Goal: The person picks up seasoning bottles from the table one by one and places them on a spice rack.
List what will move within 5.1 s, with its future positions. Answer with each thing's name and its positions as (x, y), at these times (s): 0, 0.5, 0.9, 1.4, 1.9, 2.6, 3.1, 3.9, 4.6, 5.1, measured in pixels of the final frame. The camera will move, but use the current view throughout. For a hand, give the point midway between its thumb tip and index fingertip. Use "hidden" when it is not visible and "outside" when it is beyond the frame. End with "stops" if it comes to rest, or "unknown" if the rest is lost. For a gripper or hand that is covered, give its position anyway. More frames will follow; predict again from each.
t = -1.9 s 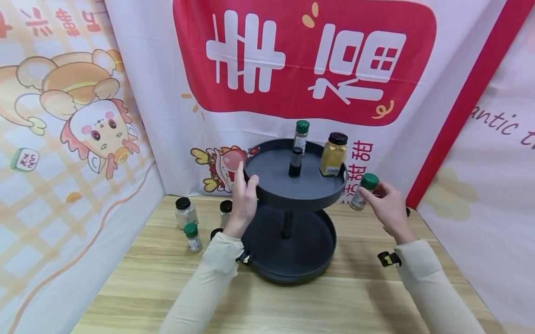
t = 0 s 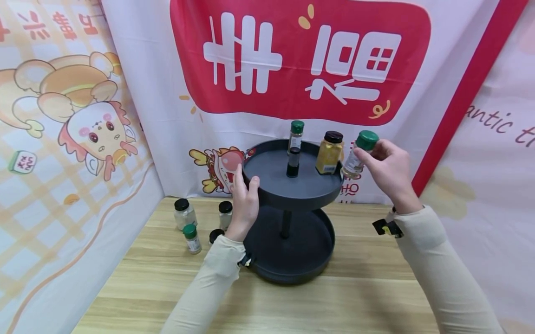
green-capped spice bottle: (359, 154) (348, 156) (340, 157) (335, 162) (334, 167) (335, 168) (335, 166) (334, 160) stops
left hand: (244, 169) (241, 163) (239, 160) (239, 160) (239, 161) (240, 163) (241, 166) (240, 161) stops
right hand: (355, 148) (344, 150) (337, 152) (332, 156) (331, 161) (332, 163) (333, 161) (351, 172) (374, 192) (386, 203)

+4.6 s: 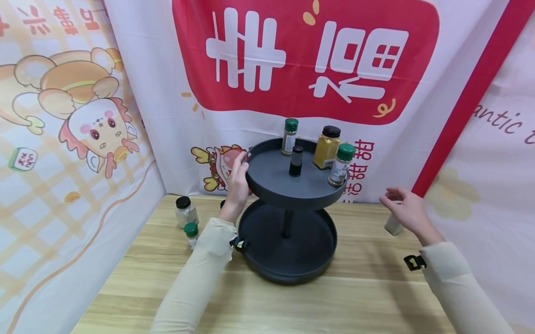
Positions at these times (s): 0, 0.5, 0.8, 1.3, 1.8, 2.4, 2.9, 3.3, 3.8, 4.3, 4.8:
left hand: (242, 155) (242, 158) (242, 157) (241, 160) (242, 162) (243, 164) (244, 165) (244, 166) (245, 167) (243, 165) (241, 159)
right hand: (379, 192) (390, 204) (391, 210) (393, 225) (396, 232) (402, 221) (397, 216) stops

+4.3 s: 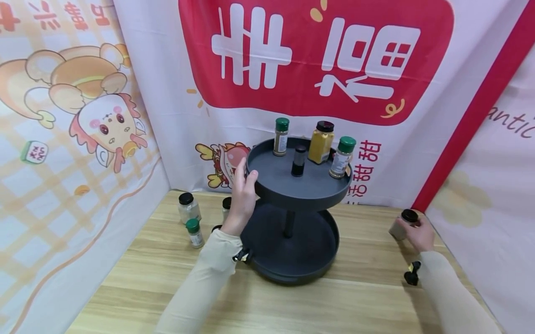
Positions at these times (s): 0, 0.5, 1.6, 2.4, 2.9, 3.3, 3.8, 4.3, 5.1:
black-capped jar of grey seasoning: (402, 225) (403, 226) (392, 212) (384, 202) (379, 196) (379, 194) (381, 185) (385, 177) (381, 164)
right hand: (399, 222) (399, 221) (390, 210) (381, 198) (377, 191) (376, 185) (376, 175) (380, 167) (376, 152)

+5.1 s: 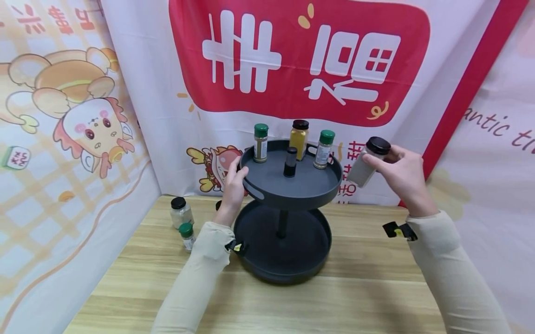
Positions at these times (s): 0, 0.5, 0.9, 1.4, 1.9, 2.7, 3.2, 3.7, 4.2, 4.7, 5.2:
black-capped jar of grey seasoning: (368, 162) (357, 156) (350, 154) (342, 154) (335, 159) (331, 166) stops
right hand: (363, 152) (354, 145) (346, 143) (338, 145) (330, 151) (328, 163) (329, 162) (329, 160) (339, 164) (348, 182) (340, 204)

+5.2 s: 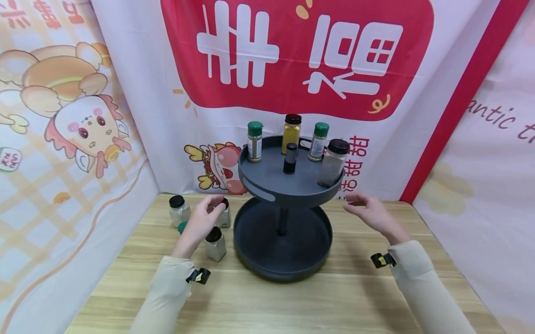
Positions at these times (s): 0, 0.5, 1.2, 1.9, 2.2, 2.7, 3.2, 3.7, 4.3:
black-capped jar of pale seasoning: (216, 244) (216, 244) (216, 244) (216, 243) (217, 242) (216, 242) (214, 244) (212, 241) (219, 227)
left hand: (221, 200) (215, 217) (212, 231) (212, 236) (214, 237) (214, 237) (212, 236) (212, 235) (218, 225)
right hand: (340, 201) (332, 212) (325, 217) stops

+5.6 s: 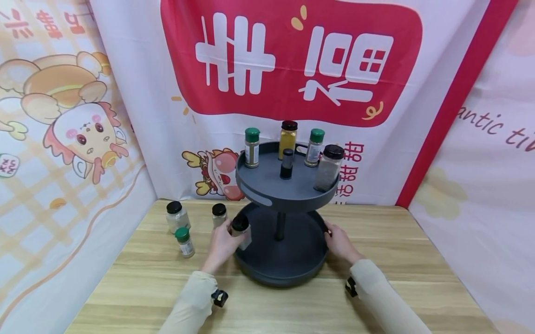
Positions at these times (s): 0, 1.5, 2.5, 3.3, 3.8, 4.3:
left hand: (240, 229) (241, 233) (227, 228) (206, 222) (189, 222) (181, 232)
right hand: (320, 224) (320, 225) (322, 233) (321, 236) (325, 227) (321, 222)

